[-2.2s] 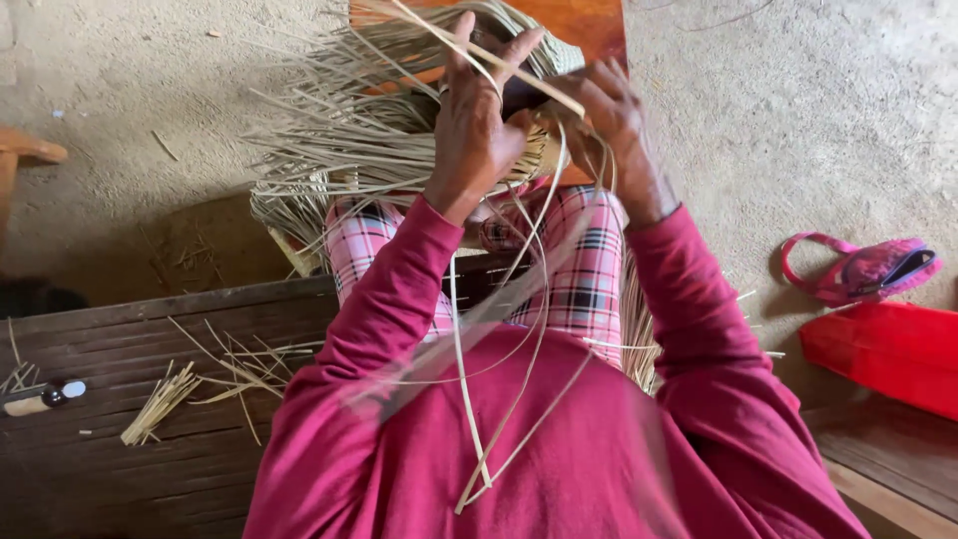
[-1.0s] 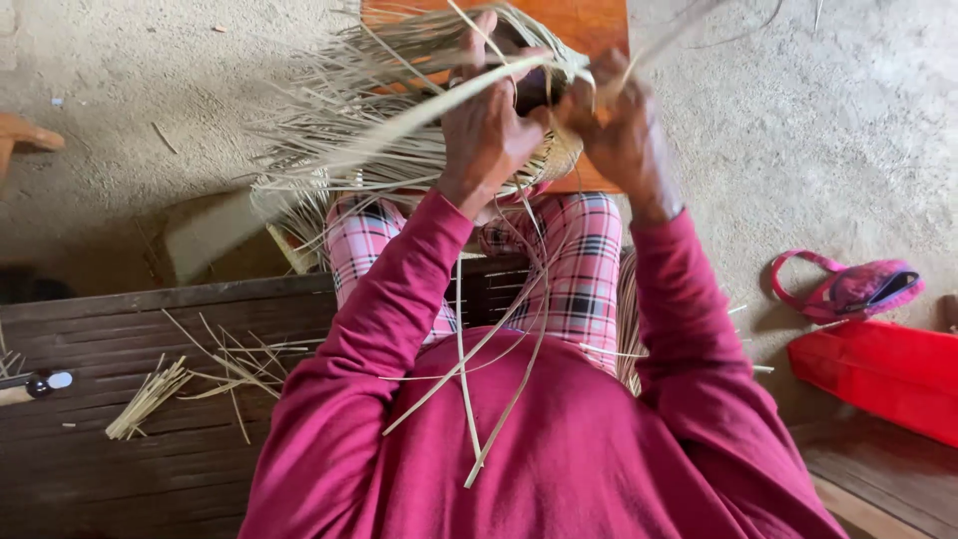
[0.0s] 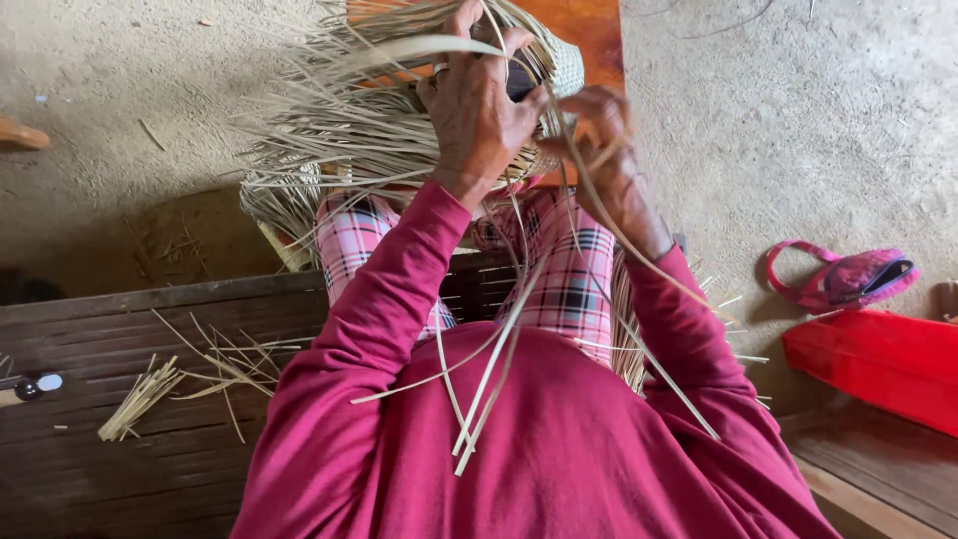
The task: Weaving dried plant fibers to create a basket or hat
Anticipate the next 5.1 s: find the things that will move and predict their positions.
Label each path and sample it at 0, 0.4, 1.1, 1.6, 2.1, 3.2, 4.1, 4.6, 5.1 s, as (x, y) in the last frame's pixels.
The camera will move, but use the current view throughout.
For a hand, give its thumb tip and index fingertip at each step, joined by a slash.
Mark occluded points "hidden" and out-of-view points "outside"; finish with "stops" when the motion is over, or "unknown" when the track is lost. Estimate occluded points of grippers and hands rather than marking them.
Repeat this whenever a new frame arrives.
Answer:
partly woven straw piece on a dark wooden mold: (473, 90) (482, 100) (468, 101) (484, 85) (503, 86) stops
left hand: (544, 95)/(531, 44) (522, 33)/(471, 5) (497, 157)/(460, 131) (499, 163)/(495, 129) (569, 105)/(502, 122) (494, 147)/(514, 141) (532, 117)/(524, 126) (518, 123)/(518, 136) (522, 125)/(518, 126)
right hand: (553, 144)/(538, 123) (592, 276)/(566, 280) (562, 80)/(563, 96) (572, 99)/(577, 98) (494, 266)/(476, 254) (554, 155)/(569, 86) stops

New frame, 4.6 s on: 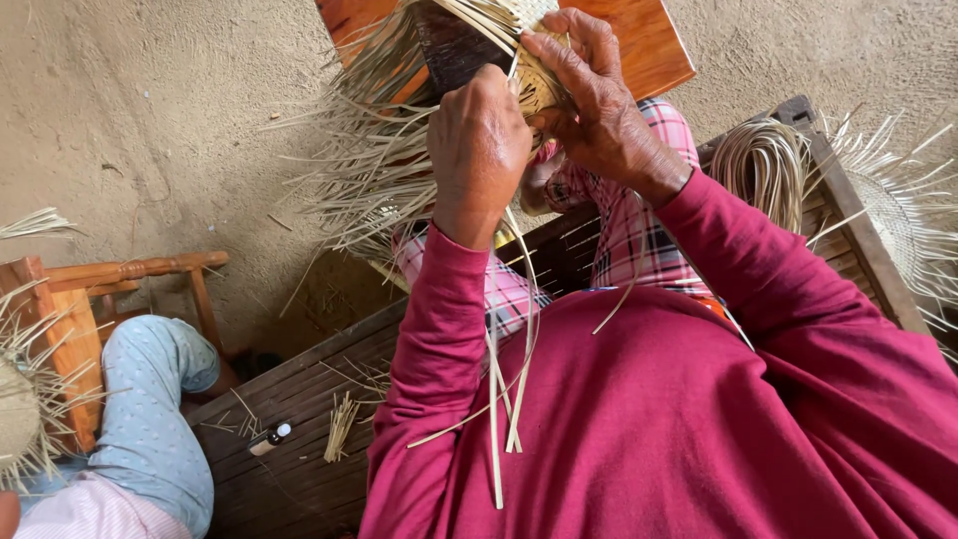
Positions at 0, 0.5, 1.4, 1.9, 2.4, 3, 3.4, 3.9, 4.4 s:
partly woven straw piece on a dark wooden mold: (464, 78) (459, 82) (459, 87) (446, 98) (437, 96) (453, 88) (467, 75) (465, 76) (451, 80)
left hand: (503, 97)/(506, 112) (506, 98)/(502, 102) (489, 121)/(492, 123) (450, 145)/(445, 162) (439, 148)/(442, 159) (420, 156)/(429, 162) (407, 133)/(401, 106) (408, 124)/(417, 117) (414, 99)/(435, 138)
right hand: (542, 121)/(528, 38) (537, 120)/(526, 36) (535, 120)/(523, 38) (519, 120)/(497, 51) (422, 123)/(402, 82) (432, 118)/(432, 113) (421, 109)/(409, 79) (416, 133)/(391, 75) (490, 119)/(480, 95)

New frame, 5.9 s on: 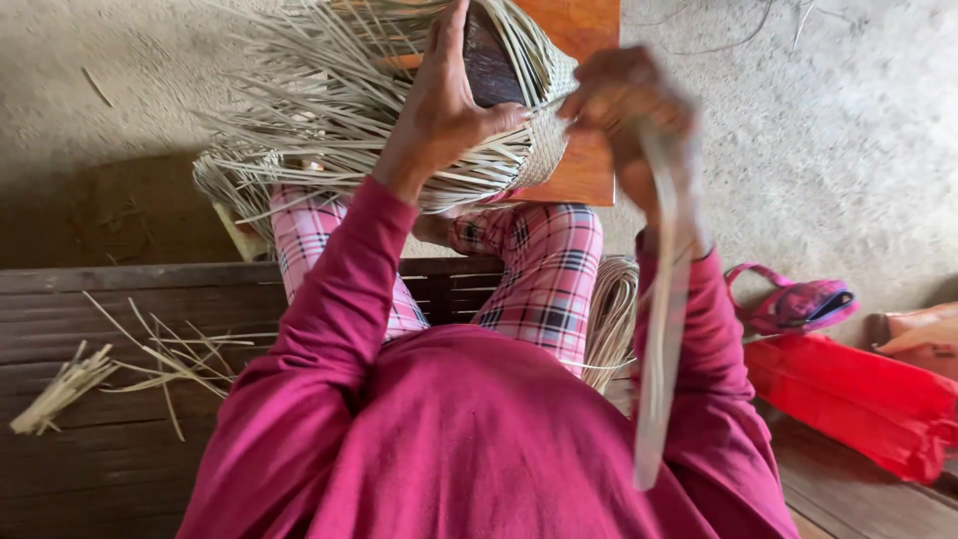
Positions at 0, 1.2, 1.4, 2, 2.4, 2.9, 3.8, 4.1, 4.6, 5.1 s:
partly woven straw piece on a dark wooden mold: (457, 102) (439, 111) (440, 105) (453, 109) (450, 113) (451, 113) (452, 112) stops
left hand: (525, 114)/outside (517, 139)/(468, 23) (512, 125)/(470, 29) (500, 119)/(519, 105) (496, 126)/(508, 30) (489, 119)/(536, 37) (513, 109)/(527, 51) (512, 95)/(523, 53) (522, 107)/(514, 67) (540, 94)/(520, 67)
right hand: (585, 102)/(586, 84) (525, 124)/(537, 110) (522, 120)/(538, 99) (527, 116)/(547, 101) (518, 115)/(540, 101) (526, 125)/(536, 113) (528, 125)/(526, 127) (531, 81)/(536, 91) (552, 87)/(550, 102) (555, 153)/(532, 143)

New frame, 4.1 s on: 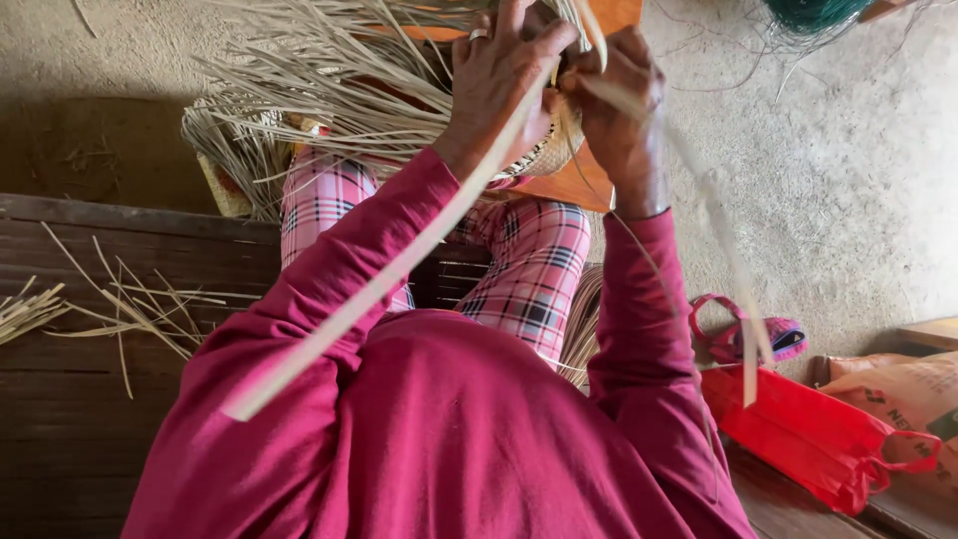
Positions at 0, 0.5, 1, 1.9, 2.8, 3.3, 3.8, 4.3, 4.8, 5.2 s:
left hand: (550, 82)/(570, 40) (557, 95)/(560, 52) (574, 86)/(564, 54) (582, 106)/outside (579, 106)/outside (544, 113)/outside (551, 103)/outside (548, 97)/outside (547, 109)/outside (529, 81)/(544, 50)
right hand: (568, 72)/(573, 81) (588, 81)/(586, 94) (588, 142)/(568, 128) (584, 89)/(587, 93) (596, 84)/(606, 91) (415, 178)/(418, 159) (582, 147)/(582, 85) (570, 167)/(568, 85) (627, 63)/(638, 41) (561, 101)/(582, 80)

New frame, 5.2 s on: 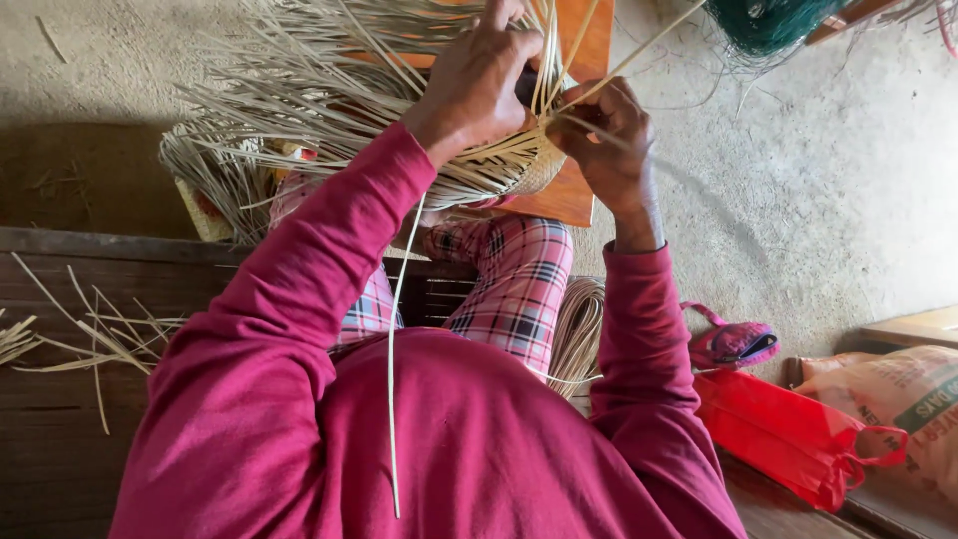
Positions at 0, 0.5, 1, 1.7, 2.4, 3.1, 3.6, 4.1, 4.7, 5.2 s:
left hand: (513, 106)/(526, 77) (517, 116)/(559, 82) (507, 112)/(558, 6) (523, 108)/(550, 40) (533, 107)/(543, 77) (551, 106)/(535, 70) (550, 98)/(542, 54) unknown
right hand: (545, 125)/(564, 105) (536, 125)/(569, 100) (532, 96)/(544, 89) (543, 106)/(544, 108) (585, 95)/(575, 100) (557, 89)/(563, 93) (555, 168)/(556, 169) (599, 298)/(586, 310) (573, 98)/(571, 100) (591, 103)/(602, 104)

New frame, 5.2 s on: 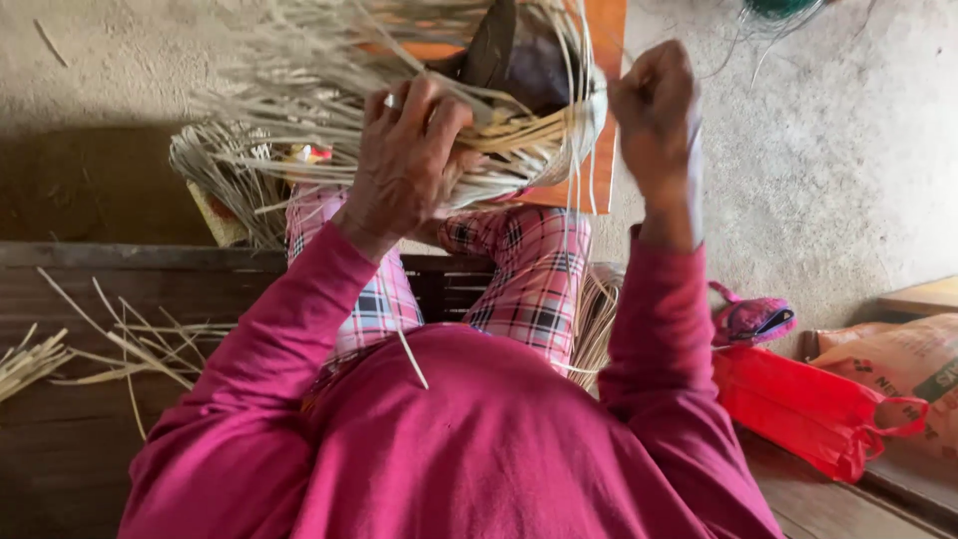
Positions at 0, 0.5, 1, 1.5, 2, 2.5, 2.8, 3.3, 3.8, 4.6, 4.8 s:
partly woven straw piece on a dark wooden mold: (491, 99) (505, 95) (519, 101) (539, 92) (550, 86) (543, 82) (540, 81) (536, 82) (531, 85) (519, 92) (524, 89)
left hand: (488, 165)/(463, 122) (507, 146)/(490, 131) (488, 162)/(486, 146) (515, 157)/(513, 148) (558, 109)/(546, 120) (604, 101)/(558, 112) (559, 110)/(544, 121) (562, 113)/(540, 126) (551, 115)/(531, 127) (486, 122)/(463, 136) (488, 124)/(462, 140)
right hand: (612, 88)/(624, 88) (565, 139)/(596, 87) (575, 141)/(606, 89) (580, 140)/(612, 93) (595, 146)/(611, 92) (576, 144)/(615, 89) (574, 142)/(618, 86) (572, 139)/(613, 85) (572, 138)/(610, 85) (568, 147)/(594, 88) (571, 146)/(588, 93)

